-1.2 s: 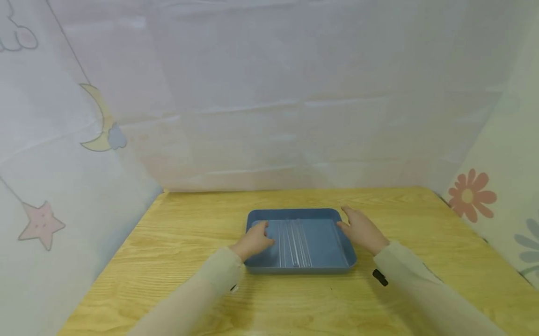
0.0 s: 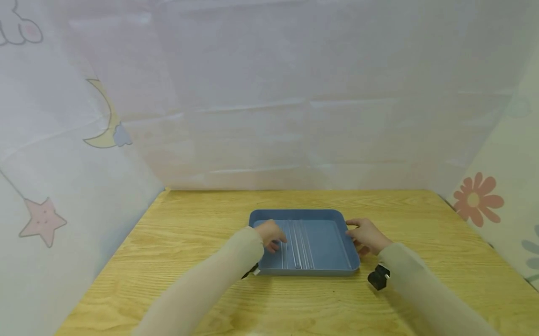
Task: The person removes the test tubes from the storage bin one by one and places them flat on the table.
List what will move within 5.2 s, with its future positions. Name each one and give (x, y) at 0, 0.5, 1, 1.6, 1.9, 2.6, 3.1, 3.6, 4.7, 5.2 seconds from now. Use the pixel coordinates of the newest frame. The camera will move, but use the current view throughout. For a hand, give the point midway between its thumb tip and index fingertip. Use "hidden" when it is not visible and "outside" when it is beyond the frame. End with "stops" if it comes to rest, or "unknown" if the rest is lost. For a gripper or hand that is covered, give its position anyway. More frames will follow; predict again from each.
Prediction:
clear glass test tube: (285, 245) (285, 244) (283, 245) (283, 242) (282, 240) (279, 236) (276, 232) (277, 232) (255, 235) (244, 234)
left hand: (289, 238) (290, 240) (290, 244) (286, 241) (288, 234) (287, 224) (284, 221) (285, 222) (262, 224) (251, 224)

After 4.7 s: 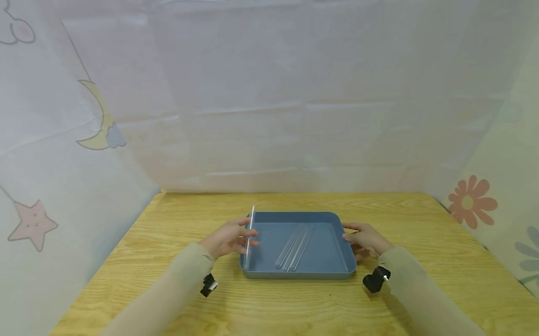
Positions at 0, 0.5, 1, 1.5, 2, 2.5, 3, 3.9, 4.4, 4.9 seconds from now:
clear glass test tube: (250, 237) (239, 237) (236, 236) (233, 236) (229, 236) (229, 238) stops
left hand: (258, 226) (247, 226) (244, 226) (241, 226) (238, 227) (238, 230) (239, 231) (238, 233) (233, 231) (227, 234)

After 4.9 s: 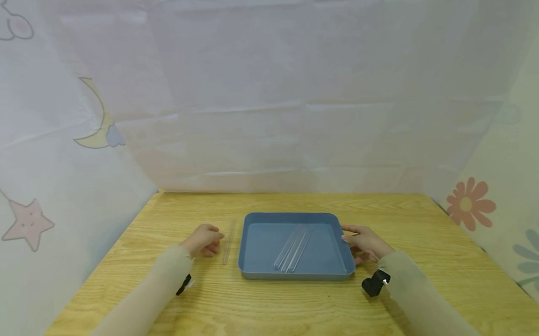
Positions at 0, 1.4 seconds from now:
left hand: (225, 234) (239, 231)

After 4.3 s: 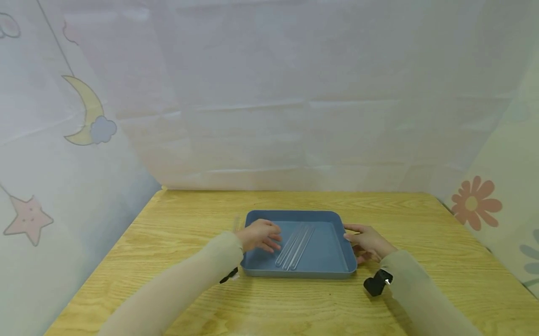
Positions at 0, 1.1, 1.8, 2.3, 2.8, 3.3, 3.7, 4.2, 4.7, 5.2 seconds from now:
clear glass test tube: (287, 245) (287, 245) (287, 246) (288, 246) (286, 244) (288, 237) (288, 237) (286, 238) (283, 238) (271, 238)
left hand: (286, 231) (293, 238) (295, 242) (295, 242) (296, 241) (298, 235) (299, 230) (295, 229) (291, 228) (280, 227)

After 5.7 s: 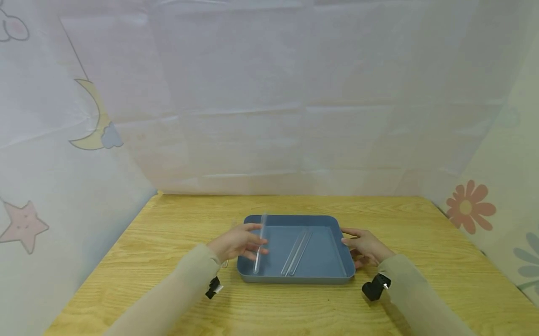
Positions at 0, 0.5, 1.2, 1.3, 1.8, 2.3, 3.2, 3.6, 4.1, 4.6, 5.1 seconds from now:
clear glass test tube: (260, 244) (253, 245) (242, 245) (240, 245) (230, 245) (224, 244) (219, 241) (217, 242) stops
left hand: (269, 235) (261, 236) (249, 234) (247, 234) (238, 236) (232, 235) (227, 233) (225, 233) stops

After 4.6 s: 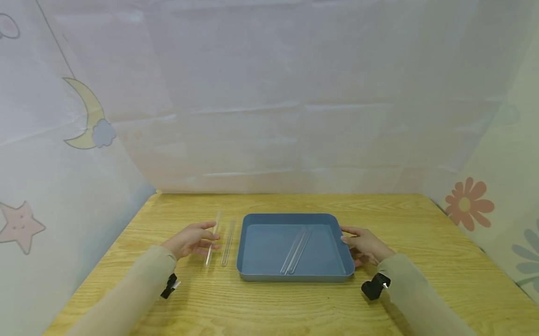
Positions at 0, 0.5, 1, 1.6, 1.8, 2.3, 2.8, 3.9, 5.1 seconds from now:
left hand: (220, 231) (221, 231) (219, 232) (219, 233) (220, 233) (220, 234) (221, 235) (217, 236) (207, 238)

